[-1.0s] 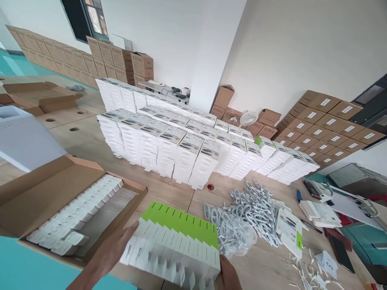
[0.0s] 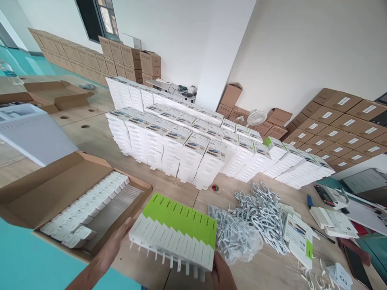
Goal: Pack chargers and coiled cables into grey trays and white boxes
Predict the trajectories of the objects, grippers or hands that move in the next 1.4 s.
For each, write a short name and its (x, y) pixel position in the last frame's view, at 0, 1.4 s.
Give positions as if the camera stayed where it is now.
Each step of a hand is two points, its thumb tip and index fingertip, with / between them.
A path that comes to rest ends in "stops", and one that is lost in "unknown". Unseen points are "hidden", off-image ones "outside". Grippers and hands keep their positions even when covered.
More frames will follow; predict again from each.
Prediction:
stack of white and green boxes: (174, 234) (188, 234)
right hand: (211, 265)/(205, 249) (217, 236)/(211, 216)

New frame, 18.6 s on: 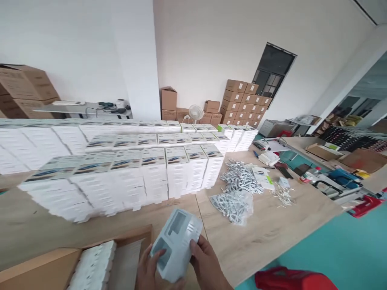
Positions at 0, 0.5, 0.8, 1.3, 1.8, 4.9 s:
stack of grey trays: (177, 243) (241, 244) (250, 232) (254, 224) (283, 206) (293, 200)
left hand: (178, 271)/(162, 250) (248, 230)/(236, 223) (257, 222)/(245, 219) (256, 208)/(248, 209) unknown
right hand: (192, 240)/(184, 235) (252, 253)/(250, 253) (263, 235)/(263, 244) (275, 206)/(272, 213) (290, 210)/(291, 212) (301, 190)/(299, 194)

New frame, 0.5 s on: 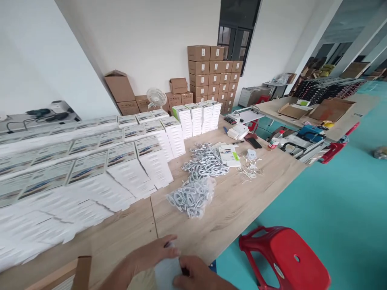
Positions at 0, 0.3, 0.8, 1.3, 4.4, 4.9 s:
stack of grey trays: (167, 274) (185, 249) (201, 229) (233, 198) (247, 185) (248, 182)
left hand: (178, 251)/(179, 235) (194, 234)/(194, 224) (202, 210)/(202, 208) unknown
right hand: (176, 286)/(176, 284) (194, 254)/(201, 259) (230, 196)/(229, 203) (239, 200)/(242, 201) (259, 168)/(259, 171) (274, 158)/(270, 159)

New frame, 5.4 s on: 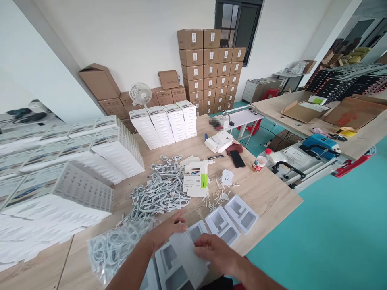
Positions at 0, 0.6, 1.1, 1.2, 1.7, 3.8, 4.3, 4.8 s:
stack of grey trays: (175, 264) (178, 257) (182, 254) (184, 250) (192, 226) hidden (172, 241) (187, 233)
grey plastic tray: hidden (258, 192) (268, 202) stops
left hand: (185, 228)/(187, 211) (177, 227)/(185, 208) (186, 217)/(185, 205) (189, 215)/(184, 203) (197, 222)/(192, 206) unknown
right hand: (198, 245)/(199, 247) (266, 183)/(265, 192) (209, 233)/(209, 225) (194, 255)/(195, 241) (192, 225)/(193, 231) (280, 179)/(282, 180) (229, 197)/(228, 199) (200, 235)/(200, 243)

